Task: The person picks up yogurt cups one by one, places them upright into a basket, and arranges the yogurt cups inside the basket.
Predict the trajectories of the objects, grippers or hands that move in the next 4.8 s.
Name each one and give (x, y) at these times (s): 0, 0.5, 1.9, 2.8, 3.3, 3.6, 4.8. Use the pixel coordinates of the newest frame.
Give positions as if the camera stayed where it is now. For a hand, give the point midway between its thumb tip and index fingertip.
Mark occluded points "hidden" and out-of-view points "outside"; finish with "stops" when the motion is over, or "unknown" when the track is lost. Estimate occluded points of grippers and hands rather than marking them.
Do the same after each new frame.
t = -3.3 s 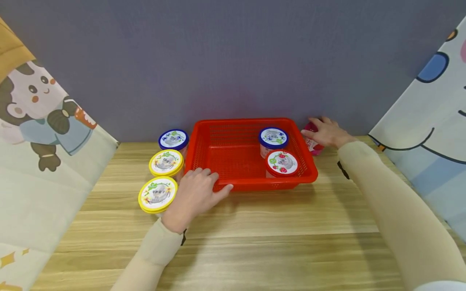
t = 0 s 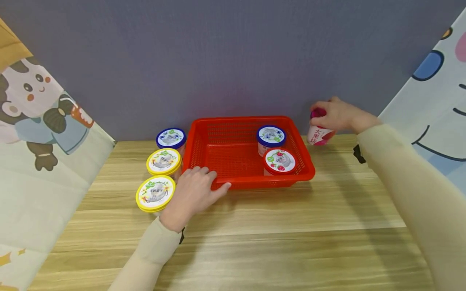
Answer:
yogurt cup with magenta lid: (320, 127) (320, 122) (291, 116) (263, 129) (253, 135) (249, 140) (242, 157)
right hand: (315, 116) (315, 110) (283, 105) (256, 121) (245, 131) (241, 137) (234, 162)

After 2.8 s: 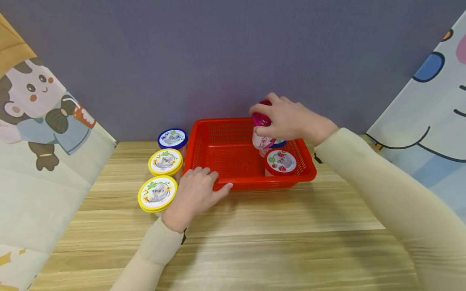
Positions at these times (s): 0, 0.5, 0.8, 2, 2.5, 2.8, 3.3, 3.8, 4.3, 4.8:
yogurt cup with magenta lid: (264, 129) (254, 136) (250, 140) (243, 157) (243, 161) stops
right hand: (257, 122) (246, 132) (243, 138) (235, 163) (234, 165) (233, 166) (232, 167) (232, 167) (231, 165) (230, 162)

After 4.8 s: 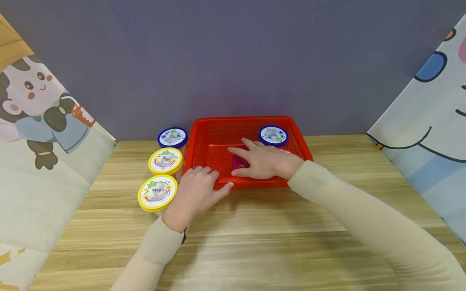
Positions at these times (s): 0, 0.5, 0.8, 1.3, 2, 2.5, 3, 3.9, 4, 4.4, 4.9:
right hand: (232, 162) (234, 161) (239, 162) (252, 159) unknown

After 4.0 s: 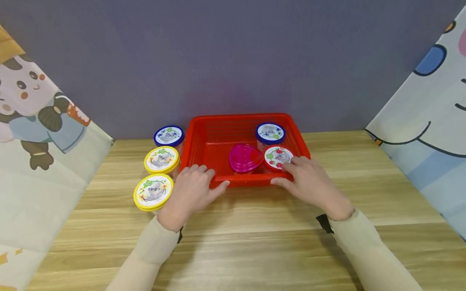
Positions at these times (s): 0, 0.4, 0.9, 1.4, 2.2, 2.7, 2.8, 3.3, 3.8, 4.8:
left hand: (219, 185) (219, 184) (218, 184) (221, 173) unknown

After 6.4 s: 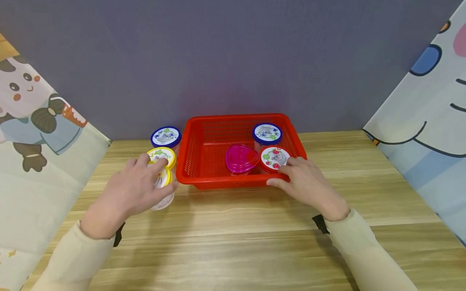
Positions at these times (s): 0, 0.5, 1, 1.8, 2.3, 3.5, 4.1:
yogurt cup with yellow lid: (156, 186) (162, 174) (164, 165) (178, 145) (191, 135) (206, 117) (216, 121)
left hand: (171, 175) (178, 162) (178, 157) (191, 136) (205, 122) (219, 102) (230, 108)

